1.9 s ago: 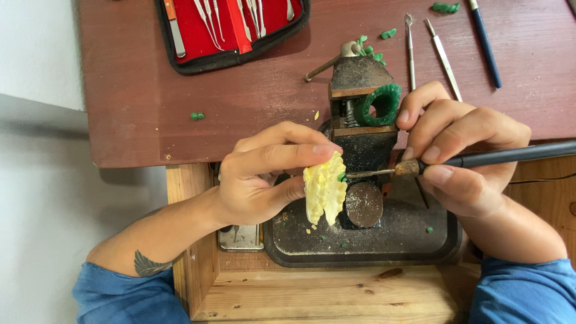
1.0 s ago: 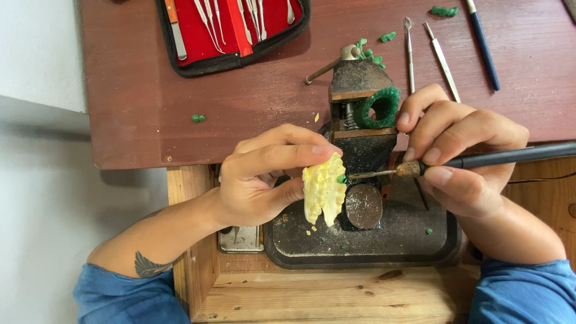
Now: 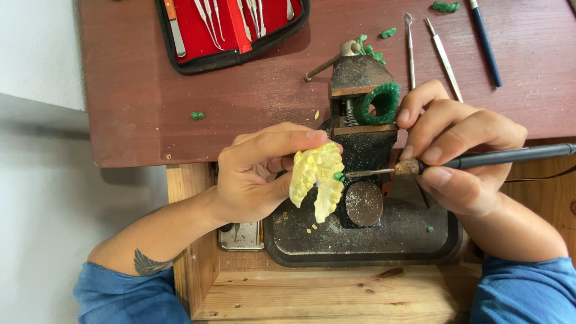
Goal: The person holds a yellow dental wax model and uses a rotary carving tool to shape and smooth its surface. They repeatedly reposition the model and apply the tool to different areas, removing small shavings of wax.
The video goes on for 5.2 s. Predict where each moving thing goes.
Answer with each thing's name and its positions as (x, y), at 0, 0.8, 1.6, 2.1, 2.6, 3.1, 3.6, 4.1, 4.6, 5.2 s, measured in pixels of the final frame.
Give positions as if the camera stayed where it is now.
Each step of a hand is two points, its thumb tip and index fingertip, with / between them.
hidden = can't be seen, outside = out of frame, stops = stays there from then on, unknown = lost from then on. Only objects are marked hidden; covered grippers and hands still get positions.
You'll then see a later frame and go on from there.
yellow dental model with green wax tooth: (319, 175) (318, 172) (313, 173) (316, 185) (314, 189) (312, 187) (317, 196) (325, 206) (321, 203) (318, 200)
corded wax carving pen with dark handle: (464, 162) (465, 159) (493, 100) (494, 89) (493, 83) stops
left hand: (306, 174)/(316, 138) (306, 173)/(316, 135) (303, 170)/(319, 144) (307, 175)/(322, 152) (317, 181)/(327, 152) (314, 181)/(324, 152) (313, 190)/(324, 157) (320, 202)/(327, 175) (320, 202)/(326, 171) (316, 197)/(324, 164)
right hand: (431, 174)/(435, 161) (432, 172)/(436, 160) (484, 109)/(481, 95) (485, 94)/(483, 84) (485, 86)/(482, 78) stops

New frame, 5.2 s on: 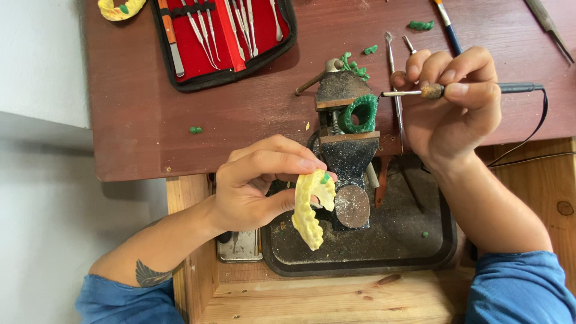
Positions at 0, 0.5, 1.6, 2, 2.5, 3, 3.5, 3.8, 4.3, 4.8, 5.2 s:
corded wax carving pen with dark handle: (461, 90) (461, 90) (438, 178) (435, 180) stops
left hand: (304, 199)/(310, 168) (301, 197)/(306, 164) (313, 208)/(300, 186) (314, 208)/(296, 183) (312, 207)/(294, 181) (312, 206)/(294, 183) (312, 206)/(294, 183) (313, 208)/(293, 183) (315, 211)/(293, 183) (312, 208)/(291, 182) (311, 206)/(293, 180)
right hand: (452, 91)/(450, 86) (452, 91)/(450, 86) (414, 186)/(416, 176) (411, 186)/(415, 176) (406, 187)/(408, 179) stops

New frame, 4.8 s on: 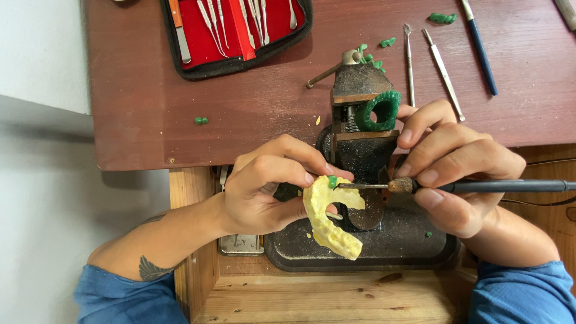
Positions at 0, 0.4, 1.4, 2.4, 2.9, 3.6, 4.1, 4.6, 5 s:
yellow dental model with green wax tooth: (320, 214) (320, 213) (318, 212) (308, 174) (308, 165) (326, 174) (328, 172) (339, 181) (343, 183)
corded wax carving pen with dark handle: (457, 186) (458, 184) (465, 180) (500, 122) (489, 94) stops
left hand: (326, 210)/(307, 183) (325, 208)/(309, 180) (324, 206)/(310, 178) (307, 184)/(323, 143) (302, 203)/(318, 136) (308, 232)/(314, 141) (320, 229)/(325, 134) (312, 228)/(317, 134) (310, 224)/(320, 130)
right hand: (424, 191)/(429, 183) (425, 189)/(430, 181) (431, 184)/(434, 176) (492, 133)/(486, 120) (485, 96)/(481, 90) (478, 92)/(478, 87) stops

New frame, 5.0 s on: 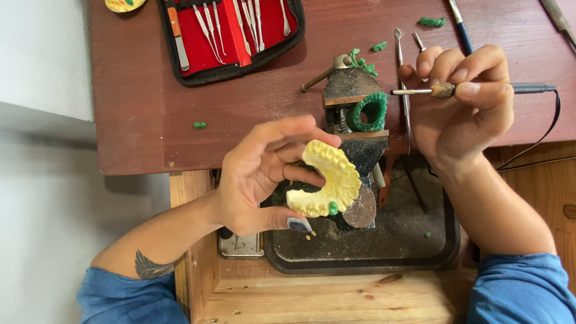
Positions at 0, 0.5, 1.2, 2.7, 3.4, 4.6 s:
yellow dental model with green wax tooth: (333, 180) (326, 179) (325, 176) (313, 210) stops
corded wax carving pen with dark handle: (472, 90) (475, 145) (443, 184) (422, 197) (422, 197) (425, 192)
left hand: (302, 220)/(310, 130) (281, 192)/(299, 170) (280, 190)/(295, 177) (272, 183)/(300, 188) stops
right hand: (465, 91)/(463, 86) (472, 149)/(470, 134) (416, 195)/(422, 183) (400, 212)/(404, 199) (396, 212)/(399, 201) (398, 205)/(404, 192)

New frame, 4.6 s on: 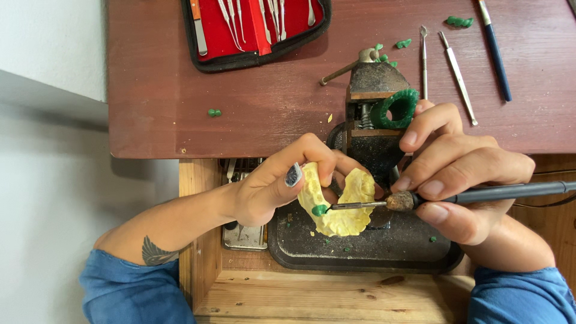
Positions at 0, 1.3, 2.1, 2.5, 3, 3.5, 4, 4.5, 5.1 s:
yellow dental model with green wax tooth: (338, 208) (338, 208) (339, 209) (337, 207) (325, 196) (326, 195) (316, 197) (310, 205) (304, 176)
corded wax carving pen with dark handle: (455, 197) (452, 196) (453, 194) (482, 174) (518, 107) (517, 92) stops
left hand: (300, 179)/(324, 185) (300, 179)/(324, 185) (302, 179)/(326, 185) (288, 190)/(318, 188) (320, 243)/(293, 183) (322, 226)/(279, 212) (318, 223)/(266, 205) (315, 223)/(259, 201) (320, 195)/(293, 151)
right hand: (424, 208)/(431, 195) (422, 210)/(426, 196) (420, 205)/(424, 191) (462, 187)/(465, 171) (528, 112)/(522, 99) (523, 92)/(520, 84) (524, 95)/(518, 85) (522, 96)/(517, 86) (519, 96)/(516, 87)

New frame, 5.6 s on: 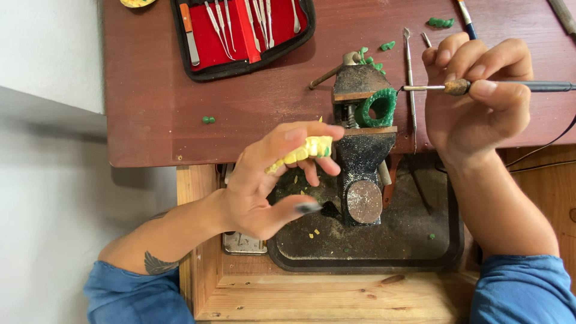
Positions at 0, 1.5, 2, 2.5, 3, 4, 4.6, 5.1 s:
yellow dental model with green wax tooth: (304, 151) (298, 166) (293, 159) (327, 192) (336, 197) stops
corded wax carving pen with dark handle: (488, 87) (488, 86) (490, 85) (490, 85) (483, 169) (459, 185) stops
left hand: (305, 196)/(299, 141) (286, 179)/(282, 107) (256, 146)/(269, 148) (315, 228)/(305, 172) (327, 225)/(325, 185) (323, 218)/(331, 186) stops
right hand: (481, 90)/(479, 83) (478, 89)/(478, 81) (478, 89)/(478, 81) (478, 87)/(477, 81) (464, 180)/(464, 166) (444, 195)/(444, 187) stops

